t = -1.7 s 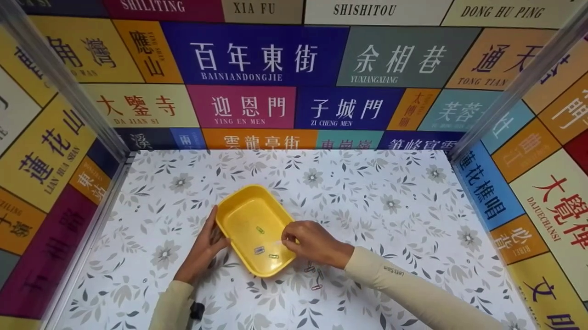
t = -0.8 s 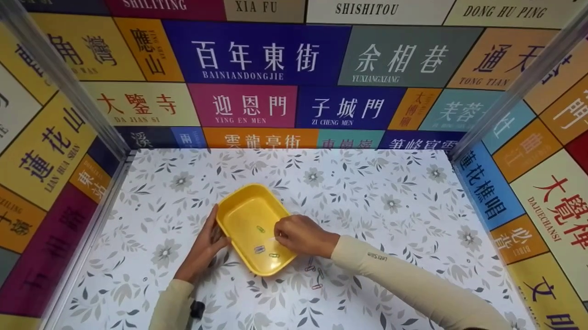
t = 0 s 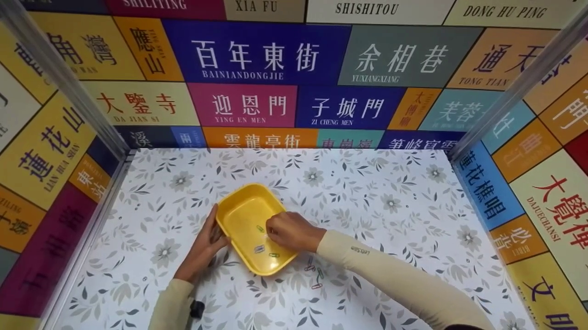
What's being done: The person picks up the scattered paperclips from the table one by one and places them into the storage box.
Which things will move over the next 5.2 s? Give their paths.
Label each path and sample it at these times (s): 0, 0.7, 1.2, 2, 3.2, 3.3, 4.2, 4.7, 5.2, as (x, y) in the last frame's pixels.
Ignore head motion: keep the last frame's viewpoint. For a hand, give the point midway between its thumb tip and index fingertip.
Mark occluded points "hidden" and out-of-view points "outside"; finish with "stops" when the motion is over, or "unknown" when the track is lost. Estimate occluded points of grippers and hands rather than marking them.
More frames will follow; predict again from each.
right hand: (276, 231) (271, 229) (267, 226) (266, 225) (281, 223) (282, 223) (301, 233) (309, 242) (317, 249)

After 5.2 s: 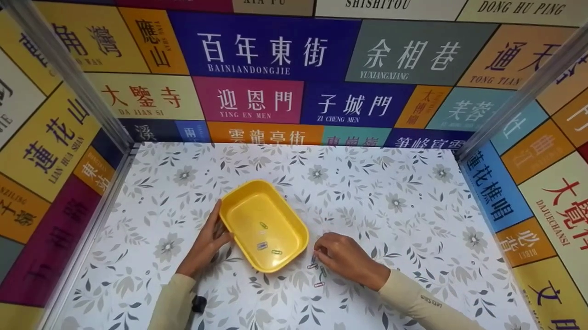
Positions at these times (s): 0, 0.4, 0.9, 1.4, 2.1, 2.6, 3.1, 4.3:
right hand: (321, 248) (324, 255) (325, 260) (322, 262) (321, 262) (321, 263) (320, 262) (324, 262)

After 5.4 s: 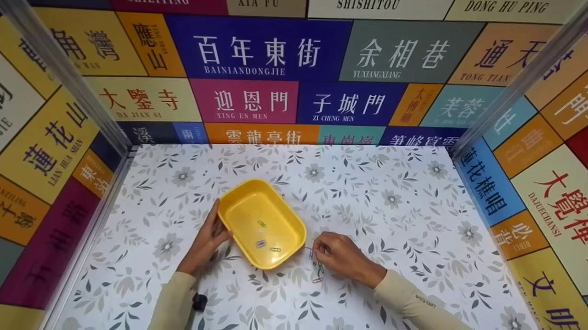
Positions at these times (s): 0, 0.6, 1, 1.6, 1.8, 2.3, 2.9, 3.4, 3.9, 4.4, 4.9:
red paperclip: (309, 247) (307, 244) (303, 242) (301, 240) (299, 239) (295, 238) (290, 236) (286, 236) (279, 237) (270, 239) (264, 238)
right hand: (322, 248) (320, 243) (316, 241) (316, 238) (314, 238) (307, 236) (304, 233) (300, 233) (293, 233) (284, 235) (279, 234)

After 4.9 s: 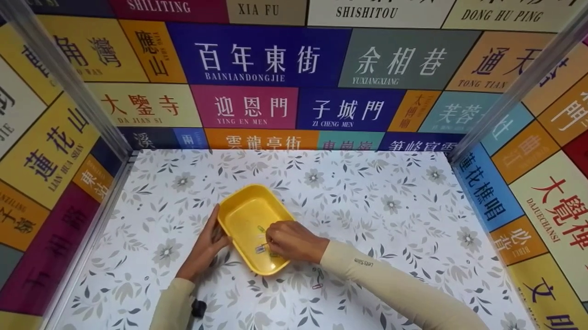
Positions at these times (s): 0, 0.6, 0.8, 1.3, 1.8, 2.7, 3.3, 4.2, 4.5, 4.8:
right hand: (279, 240) (275, 239) (274, 238) (272, 237) (277, 235) (291, 246) (302, 260) (324, 270) stops

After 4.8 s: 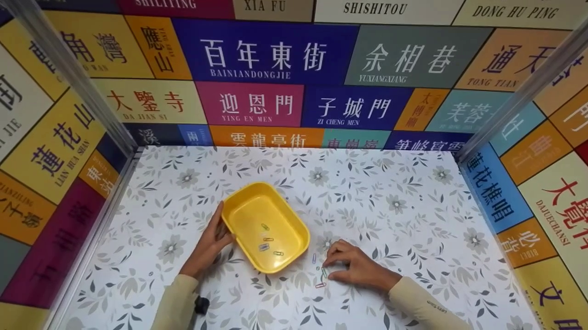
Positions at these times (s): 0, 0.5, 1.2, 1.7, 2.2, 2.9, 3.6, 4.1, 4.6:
green paperclip: (325, 272) (324, 272) (322, 277) (322, 270) (322, 262) (320, 250) (316, 244) (312, 243) (306, 242)
right hand: (331, 269) (328, 269) (331, 272) (333, 266) (332, 258) (330, 247) (327, 241) (323, 241) (318, 239)

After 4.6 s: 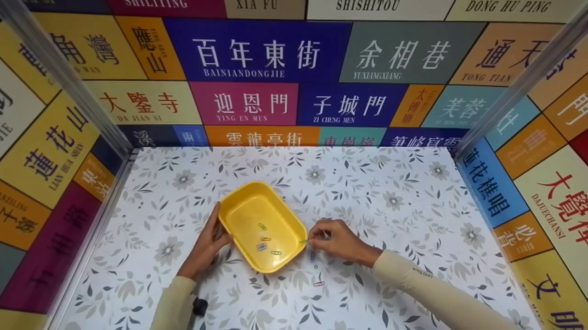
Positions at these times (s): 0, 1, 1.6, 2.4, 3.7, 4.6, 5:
green paperclip: (303, 241) (297, 239) (294, 235) (290, 230) (277, 227) (267, 230) (264, 233)
right hand: (315, 237) (308, 235) (304, 230) (300, 225) (288, 222) (278, 226) (275, 228)

